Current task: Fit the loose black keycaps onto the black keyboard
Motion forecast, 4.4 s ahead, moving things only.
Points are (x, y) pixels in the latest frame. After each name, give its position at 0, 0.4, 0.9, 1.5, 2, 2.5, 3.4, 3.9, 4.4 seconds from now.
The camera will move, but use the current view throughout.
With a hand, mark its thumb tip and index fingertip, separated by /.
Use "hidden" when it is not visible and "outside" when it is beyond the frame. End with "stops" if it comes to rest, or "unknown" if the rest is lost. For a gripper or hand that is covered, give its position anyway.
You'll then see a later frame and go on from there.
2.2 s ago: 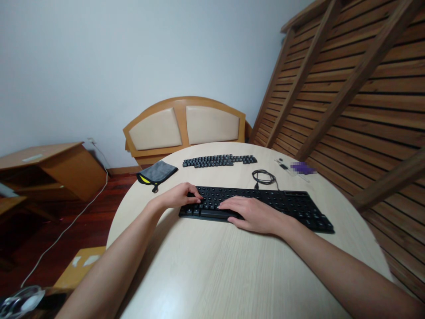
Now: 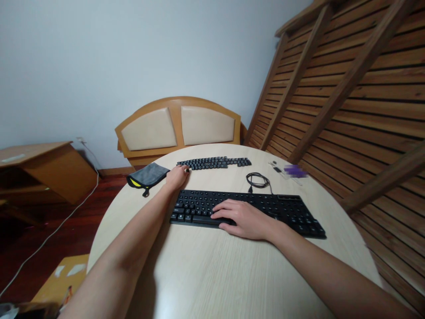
black keycap: (187, 170) (183, 179) (197, 200) (197, 205) stops
left hand: (188, 172)/(189, 169) (185, 180)/(186, 177) (197, 203)/(199, 201) (198, 208)/(198, 207) stops
right hand: (221, 225)/(211, 220) (221, 226)/(211, 220) (221, 226)/(211, 220) (221, 225)/(211, 219) (221, 225)/(211, 218) (229, 229)/(222, 195) stops

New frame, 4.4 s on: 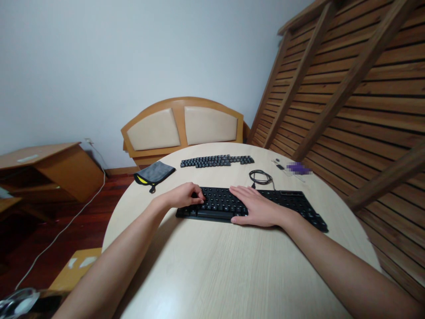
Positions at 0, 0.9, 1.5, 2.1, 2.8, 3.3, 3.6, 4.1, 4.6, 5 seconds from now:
black keycap: hidden hidden (195, 167) (192, 181) (207, 199) (207, 200) stops
left hand: (202, 202)/(202, 203) (198, 175)/(199, 170) (196, 171)/(195, 168) (194, 181)/(194, 180) (207, 201)/(210, 199) (207, 203)/(209, 201) (207, 202)/(210, 202) (206, 201)/(208, 201) (206, 203)/(208, 202) (206, 202)/(209, 204)

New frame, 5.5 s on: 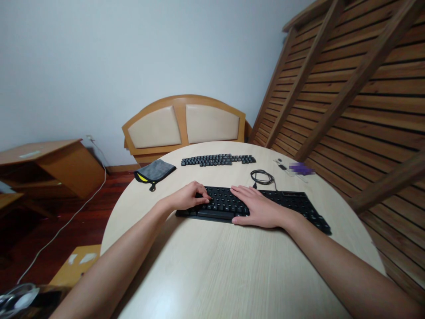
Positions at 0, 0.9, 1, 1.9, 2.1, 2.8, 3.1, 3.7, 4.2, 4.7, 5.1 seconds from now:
black keycap: hidden hidden hidden (194, 167) (195, 174) (213, 198) stops
left hand: (210, 201)/(210, 203) (209, 195)/(209, 196) (206, 183)/(207, 185) (194, 171)/(195, 171) (196, 176)/(196, 175) (213, 200)/(215, 199) (213, 200)/(216, 198) (213, 199)/(215, 198) (214, 200)/(216, 199) stops

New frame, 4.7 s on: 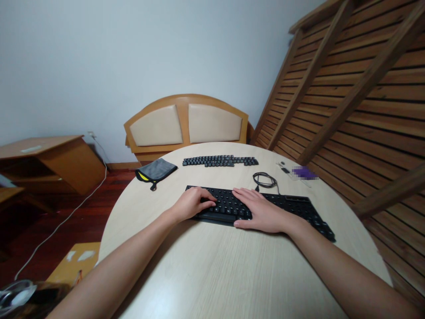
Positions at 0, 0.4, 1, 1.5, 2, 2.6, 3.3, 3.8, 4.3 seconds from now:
black keycap: hidden hidden hidden hidden hidden (206, 166) (223, 196) (219, 200) (219, 202)
left hand: (216, 203)/(218, 203) (214, 203)/(217, 205) (215, 206)/(218, 207) (214, 214)/(217, 206) (219, 218)/(217, 201) stops

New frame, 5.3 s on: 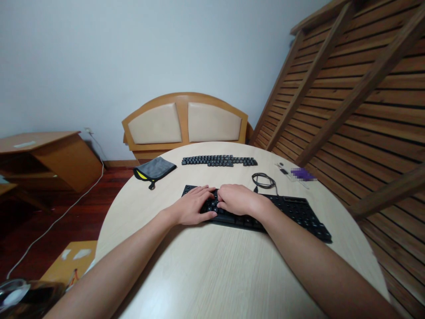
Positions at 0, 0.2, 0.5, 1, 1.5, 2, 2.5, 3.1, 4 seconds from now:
black keycap: hidden hidden hidden hidden hidden hidden hidden (210, 166) (226, 203)
right hand: (219, 204)/(221, 203) (219, 204)/(221, 205) (219, 203)/(220, 203) (219, 204)/(220, 203) (219, 205)/(220, 204) (219, 205)/(220, 204) (214, 176)/(212, 171) (210, 168)/(211, 167) (227, 204)/(223, 201)

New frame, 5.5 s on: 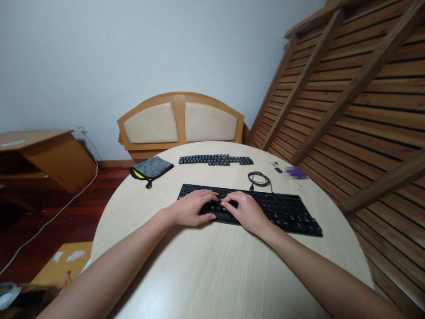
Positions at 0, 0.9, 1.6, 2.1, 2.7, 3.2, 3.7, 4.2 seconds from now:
black keycap: hidden hidden hidden hidden (209, 164) (196, 177) (199, 180) (225, 204)
left hand: (215, 219)/(220, 204) (214, 219)/(220, 204) (215, 220)/(221, 207) (217, 223)/(221, 205) (217, 223)/(222, 203) (217, 223)/(222, 204) (217, 224)/(222, 204) (222, 207)/(223, 195)
right hand: (223, 202)/(222, 205) (223, 203)/(221, 205) (224, 204)/(222, 205) (223, 189)/(222, 191) (209, 170)/(211, 162) (213, 174)/(208, 172) (201, 180)/(197, 180) (228, 203)/(222, 204)

